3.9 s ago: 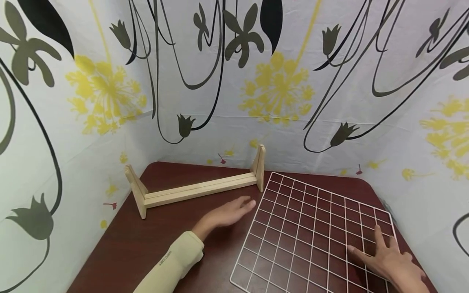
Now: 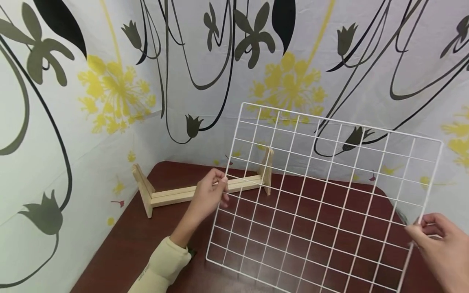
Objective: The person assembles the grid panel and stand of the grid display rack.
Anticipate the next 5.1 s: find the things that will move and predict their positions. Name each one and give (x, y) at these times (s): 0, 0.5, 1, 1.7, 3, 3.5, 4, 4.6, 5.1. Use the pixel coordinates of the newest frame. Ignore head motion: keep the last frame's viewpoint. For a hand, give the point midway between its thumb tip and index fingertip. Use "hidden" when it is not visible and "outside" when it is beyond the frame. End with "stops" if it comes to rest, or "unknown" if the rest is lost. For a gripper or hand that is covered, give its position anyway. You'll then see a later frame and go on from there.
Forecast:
white wire grid panel: (321, 202) (286, 195) (270, 191) (270, 184) (276, 172) (278, 172) (282, 170) (284, 171) (288, 171)
left hand: (231, 179) (204, 175) (183, 179) (183, 179) (190, 171) (191, 172) (194, 171) stops
right hand: (416, 226) (386, 207) (372, 195) (376, 186) (370, 174) (348, 176) (279, 172) (273, 161) (279, 159)

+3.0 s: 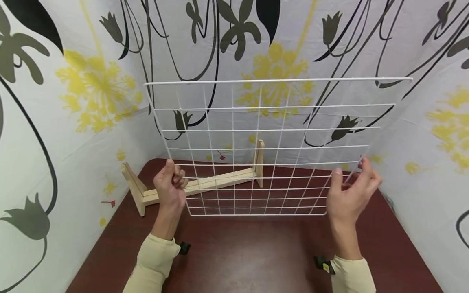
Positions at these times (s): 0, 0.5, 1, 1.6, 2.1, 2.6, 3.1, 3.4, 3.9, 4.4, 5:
white wire grid panel: (266, 165) (268, 165) (271, 162) (273, 164) (276, 164) (283, 162) (286, 162) (289, 165) (290, 165) (293, 166) (297, 165)
wooden rack stand: (199, 186) (199, 186) (199, 186) (199, 186) (199, 186) (199, 186) (199, 186) (199, 186) (200, 186) (209, 183) (233, 181)
left hand: (179, 168) (180, 168) (183, 168) (185, 166) (186, 167) (176, 163) (124, 161) (120, 169) (133, 176) (145, 169) (175, 158)
right hand: (356, 163) (335, 166) (267, 165) (262, 154) (267, 152) (272, 150) (276, 149) (278, 151) (280, 151) (284, 152) (291, 152)

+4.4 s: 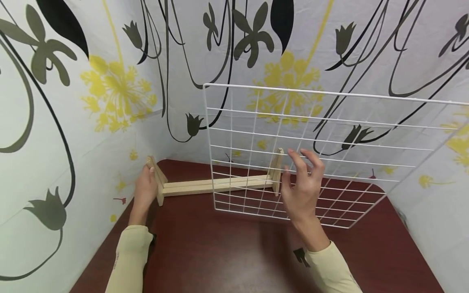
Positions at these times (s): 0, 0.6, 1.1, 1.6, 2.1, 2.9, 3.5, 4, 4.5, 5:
white wire grid panel: (302, 173) (306, 172) (308, 174) (309, 174) (310, 172) (305, 138) (299, 111) (301, 104) (295, 98) (293, 97)
wooden rack stand: (218, 186) (242, 184) (260, 184) (268, 185) (271, 185) (271, 187) stops
left hand: (157, 169) (185, 160) (204, 158) (212, 157) stops
right hand: (293, 158) (300, 158) (302, 160) (303, 159) (302, 157) (295, 125) (290, 98) (291, 89) (284, 82) (282, 81)

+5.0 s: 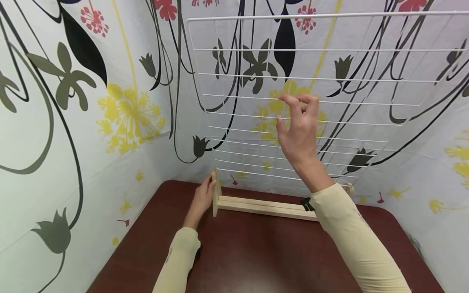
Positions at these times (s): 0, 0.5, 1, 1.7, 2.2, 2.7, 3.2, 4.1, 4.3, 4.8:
right hand: (286, 105) (285, 105) (284, 109) (283, 109) (279, 112) (277, 114) (283, 112) (286, 115) stops

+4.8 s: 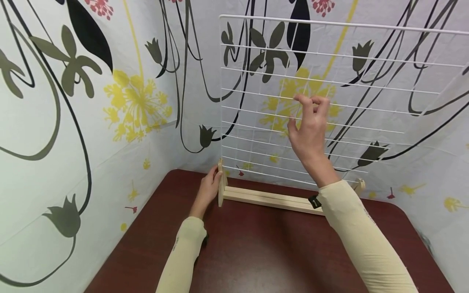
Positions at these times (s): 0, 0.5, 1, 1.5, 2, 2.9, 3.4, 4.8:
white wire grid panel: (308, 120) (308, 119) (307, 119) (307, 122) (306, 127) (307, 125) (305, 127) (300, 143)
left hand: (224, 168) (225, 167) (223, 160) (232, 114) (233, 114) (232, 114) (231, 117) (229, 137)
right hand: (300, 106) (299, 106) (299, 107) (305, 112) (311, 118) (416, 127) (406, 128) (389, 139)

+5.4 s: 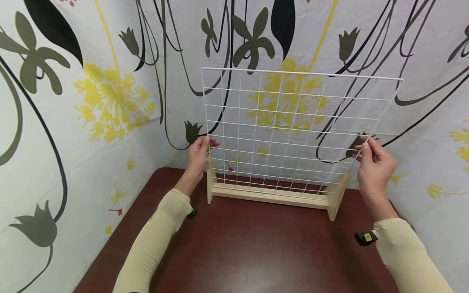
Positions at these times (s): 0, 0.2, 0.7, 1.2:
right hand: (367, 140) (366, 141) (366, 142) (364, 151)

